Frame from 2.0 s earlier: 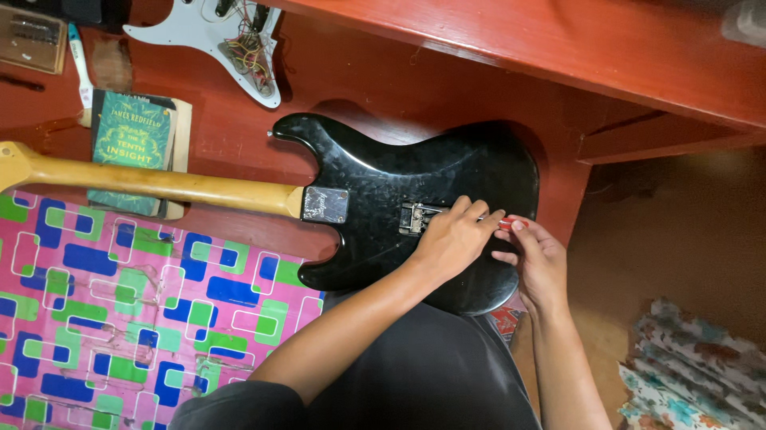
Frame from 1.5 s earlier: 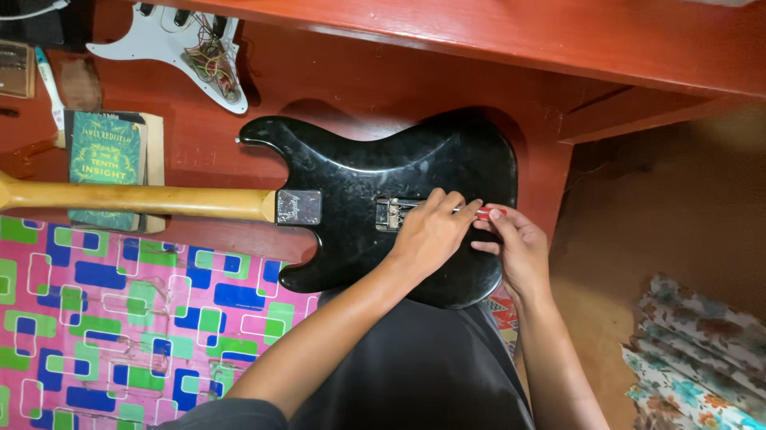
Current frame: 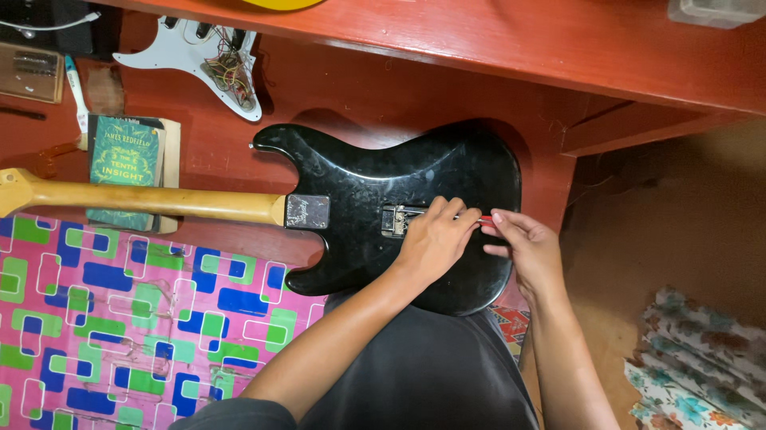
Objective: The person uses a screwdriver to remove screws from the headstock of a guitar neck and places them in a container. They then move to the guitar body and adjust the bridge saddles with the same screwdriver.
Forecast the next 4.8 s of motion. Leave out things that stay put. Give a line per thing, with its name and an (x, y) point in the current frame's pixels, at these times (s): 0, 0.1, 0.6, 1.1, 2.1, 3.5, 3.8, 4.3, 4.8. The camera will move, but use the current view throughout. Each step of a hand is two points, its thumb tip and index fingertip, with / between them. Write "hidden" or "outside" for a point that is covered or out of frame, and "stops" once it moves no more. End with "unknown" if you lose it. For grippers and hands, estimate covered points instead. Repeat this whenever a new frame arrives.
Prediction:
red-handled screwdriver: (487, 221) (488, 220) (490, 236) (492, 237) (487, 233) (401, 211) (383, 193) stops
left hand: (472, 223)/(472, 224) (473, 224)/(474, 225) (472, 238)/(474, 237) (470, 239)/(474, 240) (471, 235)/(472, 237) (392, 226)/(396, 212) (375, 211)/(383, 205) stops
right hand: (496, 214)/(495, 209) (498, 216)/(497, 207) (489, 233)/(486, 229) (490, 234)/(486, 230) (494, 218)/(486, 247) (419, 230)/(428, 228) (430, 225)/(434, 216) (429, 230)/(429, 220) (430, 222)/(432, 216)

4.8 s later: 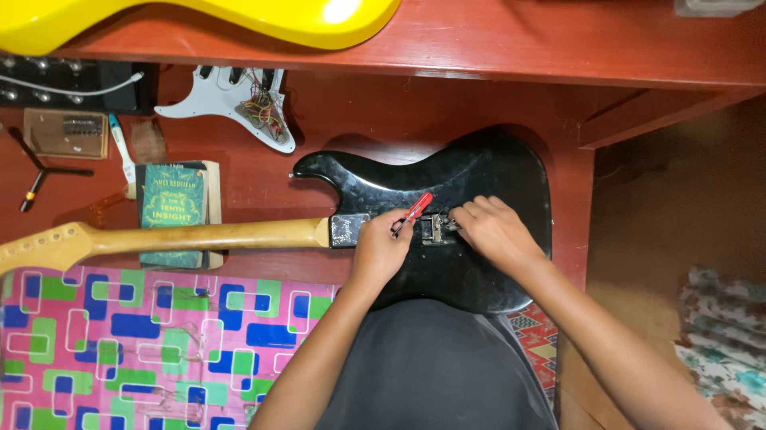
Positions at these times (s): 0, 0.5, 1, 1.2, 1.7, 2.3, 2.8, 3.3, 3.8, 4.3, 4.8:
red-handled screwdriver: (416, 209) (429, 218) (436, 224) (436, 227) (438, 224) (378, 247) (196, 281) outside outside outside outside
metal tremolo bridge block: hidden hidden (476, 223) (478, 221) (487, 225) (391, 283) (230, 303) outside (49, 153) (109, 142) (76, 144)
bunch of tremolo springs: (451, 226) (445, 230) (475, 221) (480, 218) (513, 230) (419, 269) (230, 286) (25, 303) hidden hidden hidden
left hand: (410, 225)/(416, 215) (417, 229)/(425, 220) (424, 236)/(433, 223) (425, 236)/(431, 225) (424, 235)/(432, 224) (396, 264)/(397, 255) (217, 292)/(218, 297) outside outside outside outside
right hand: (459, 228)/(460, 223) (449, 232)/(455, 221) (471, 232)/(481, 230) (475, 226)/(485, 226) (495, 231)/(505, 236) (401, 272)/(400, 279) (232, 277)/(254, 267) outside/(5, 306) (41, 172)/(54, 154) (103, 164)/(116, 157) outside

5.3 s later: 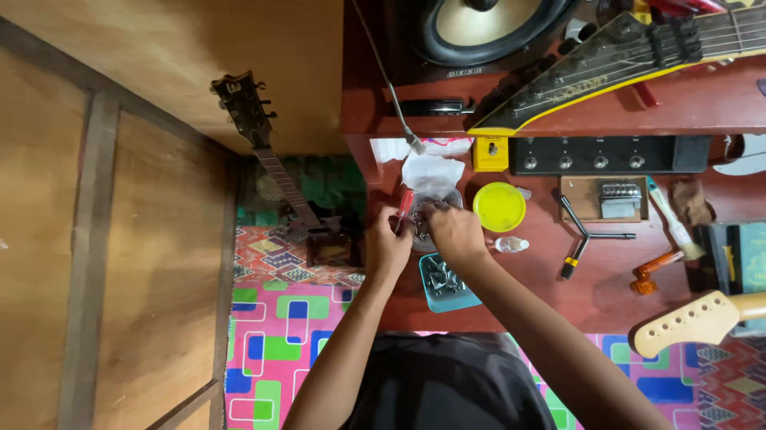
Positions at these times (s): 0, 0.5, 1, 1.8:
red-handled screwdriver: (403, 208) (398, 207) (359, 269) (415, 305)
bunch of tremolo springs: (427, 215) (425, 227) (390, 282) (452, 295)
clear plastic container of screws: (433, 219) (429, 225) (392, 282) (455, 298)
blue plastic container of hardware: (449, 282) (451, 279) (454, 259) (452, 235)
left hand: (409, 218)/(402, 213) (399, 222)/(399, 212) (365, 281)/(362, 271) (437, 324)/(431, 324)
right hand: (443, 222)/(436, 226) (460, 320)/(445, 300) (460, 295)/(446, 291) (475, 333)/(480, 318)

